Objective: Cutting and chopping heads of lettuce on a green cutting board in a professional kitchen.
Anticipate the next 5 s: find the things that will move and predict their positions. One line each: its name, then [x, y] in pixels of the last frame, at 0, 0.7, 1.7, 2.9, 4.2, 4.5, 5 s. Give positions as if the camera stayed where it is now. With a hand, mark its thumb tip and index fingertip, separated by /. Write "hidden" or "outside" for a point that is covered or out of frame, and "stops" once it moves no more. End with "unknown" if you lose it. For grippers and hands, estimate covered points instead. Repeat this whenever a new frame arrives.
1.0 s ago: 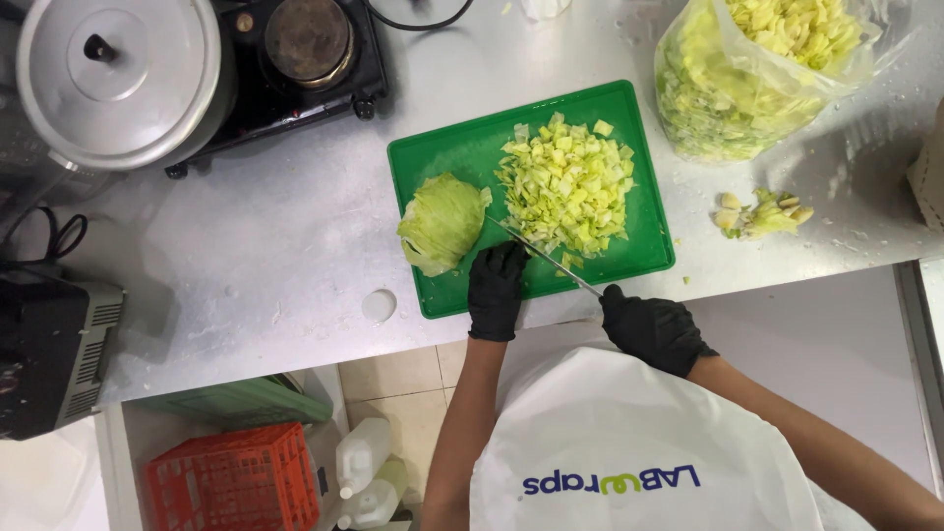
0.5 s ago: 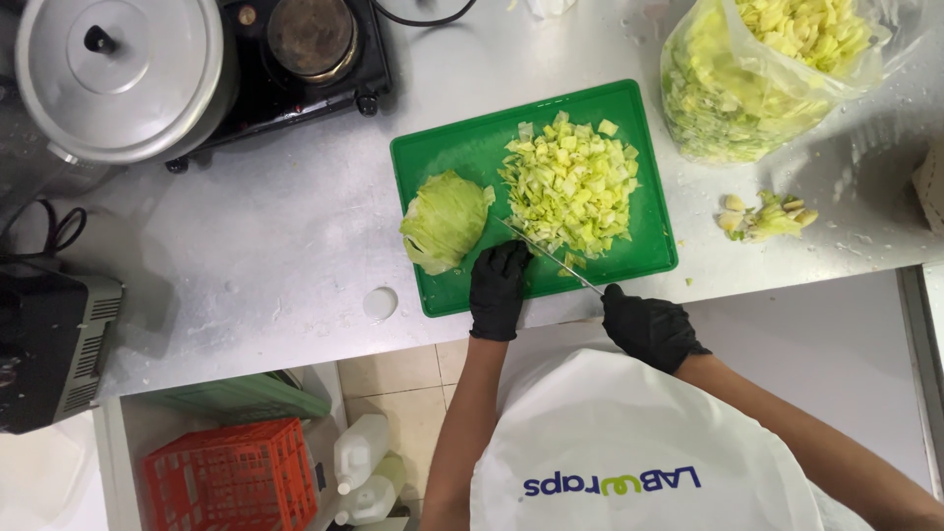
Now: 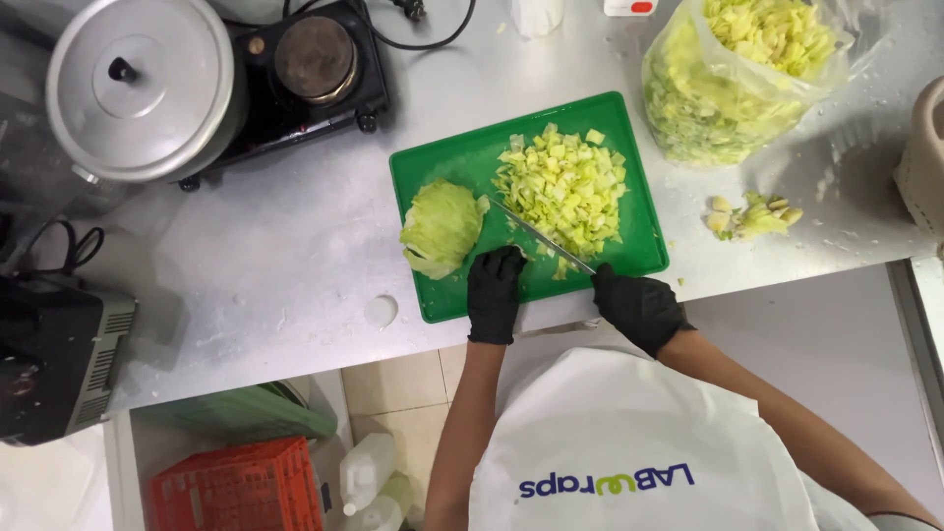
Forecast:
white-handled kitchen knife: [566, 255] [611, 265] [600, 246] [664, 251] [624, 252] [632, 243] [679, 255]
left hand: [516, 267]/[518, 254] [544, 271]/[546, 259] [535, 249]/[513, 231] [580, 265]/[612, 236] [485, 201]/[542, 200] [491, 200]/[556, 199] [400, 238]/[458, 195]
right hand: [596, 290]/[602, 284] [648, 301]/[652, 298] [622, 289]/[623, 276] [651, 281]/[668, 269] [644, 309]/[644, 302] [642, 316]/[643, 304] [672, 295]/[685, 274]

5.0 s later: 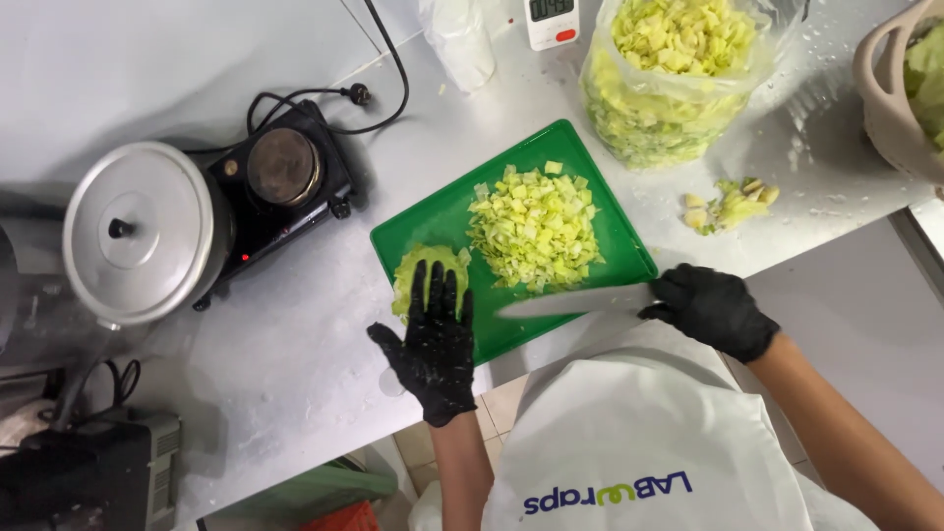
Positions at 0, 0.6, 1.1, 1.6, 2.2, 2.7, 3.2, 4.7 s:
white-handled kitchen knife: [605, 298] [564, 302] [570, 291] [563, 304] [584, 307] stops
left hand: [368, 325]/[417, 268] [373, 334]/[419, 268] [369, 340]/[418, 275] [382, 326]/[428, 267] [454, 256]/[494, 203] [480, 287]/[467, 264] [508, 213]/[470, 194] [503, 193]/[498, 184]
right hand: [651, 309]/[659, 286] [597, 304]/[596, 283] [599, 283]/[604, 268] [601, 299]/[595, 279] [525, 311]/[506, 285] [582, 254]/[581, 213] [524, 196]/[513, 171] [510, 193]/[503, 178]

